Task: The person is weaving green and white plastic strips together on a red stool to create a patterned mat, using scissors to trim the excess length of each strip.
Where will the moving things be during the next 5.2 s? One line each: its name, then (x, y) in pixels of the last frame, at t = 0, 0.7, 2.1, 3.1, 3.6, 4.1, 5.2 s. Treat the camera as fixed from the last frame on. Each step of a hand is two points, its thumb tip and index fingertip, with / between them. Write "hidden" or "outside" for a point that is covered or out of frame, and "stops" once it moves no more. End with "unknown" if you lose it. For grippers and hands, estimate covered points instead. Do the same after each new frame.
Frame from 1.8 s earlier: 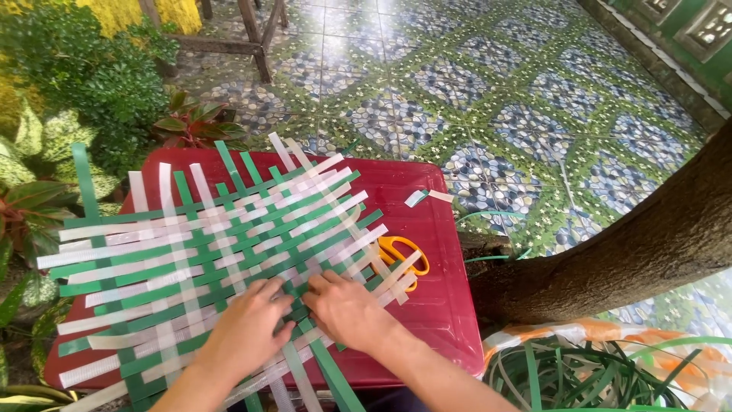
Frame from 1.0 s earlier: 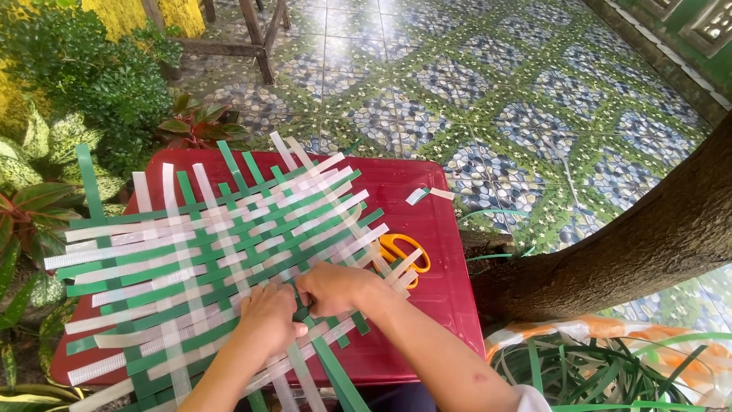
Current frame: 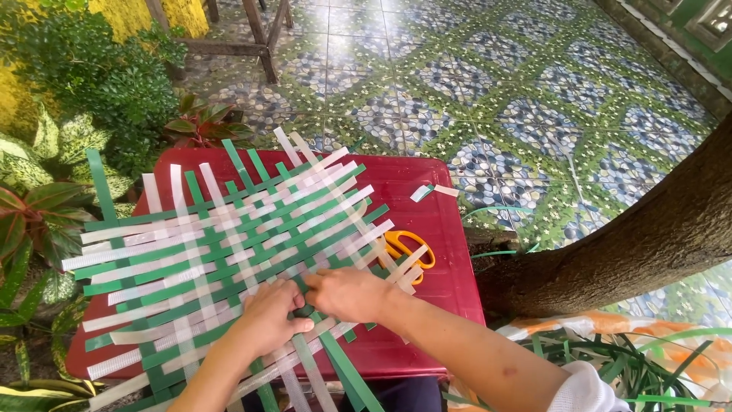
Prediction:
left hand: (311, 325)/(300, 312) (303, 321)/(298, 315) (298, 323)/(296, 313) (344, 303)/(334, 289) (339, 294)/(335, 290) (295, 307)/(296, 306) (308, 328)/(298, 314)
right hand: (325, 304)/(319, 303) (343, 260)/(339, 260) (352, 296)/(349, 279) (350, 290)/(348, 280) (350, 298)/(347, 283) (342, 294)/(344, 284) (317, 312)/(316, 303)

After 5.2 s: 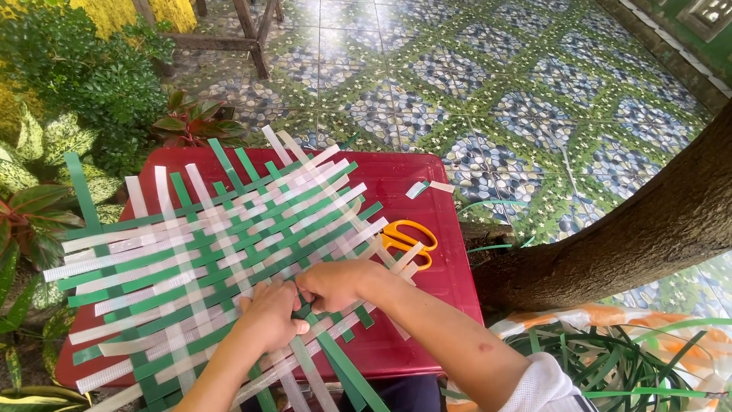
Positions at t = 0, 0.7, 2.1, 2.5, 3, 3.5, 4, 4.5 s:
left hand: (307, 328)/(296, 314) (306, 326)/(298, 307) (291, 319)/(299, 319) (302, 329)/(298, 320) (298, 317)/(294, 317) (295, 318)/(293, 318) (294, 323)/(294, 312) (288, 321)/(294, 310)
right hand: (315, 312)/(315, 303) (318, 315)/(308, 305) (322, 308)/(322, 303) (320, 310)/(322, 301) (323, 310)/(325, 305) (325, 312)/(327, 310) stops

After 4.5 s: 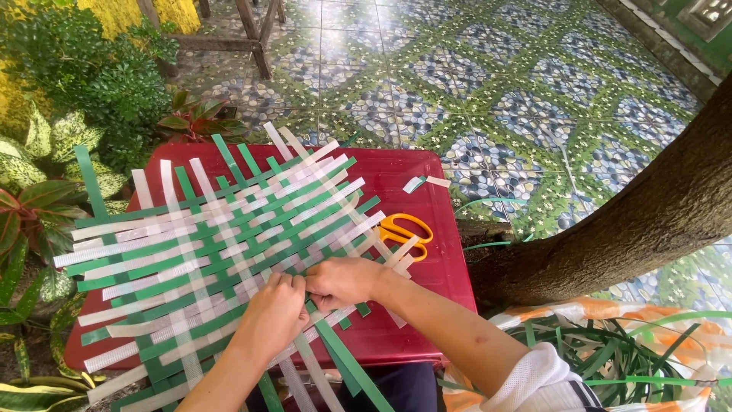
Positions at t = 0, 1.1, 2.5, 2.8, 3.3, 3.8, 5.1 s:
orange-handled scissors: (397, 235) (397, 235) (398, 235) (394, 234) (442, 194) (366, 319) (367, 317)
left hand: (288, 308)/(294, 298) (295, 310)/(297, 296) (295, 303)/(295, 292) (296, 305)/(289, 309) (299, 304)/(289, 284) (298, 305)/(287, 294) (305, 321)/(279, 268)
right hand: (324, 300)/(330, 299) (321, 301)/(332, 298) (417, 237)/(410, 224) (417, 243)/(402, 229) (440, 219)/(456, 203) (366, 336)/(388, 315) (359, 330)/(388, 330)

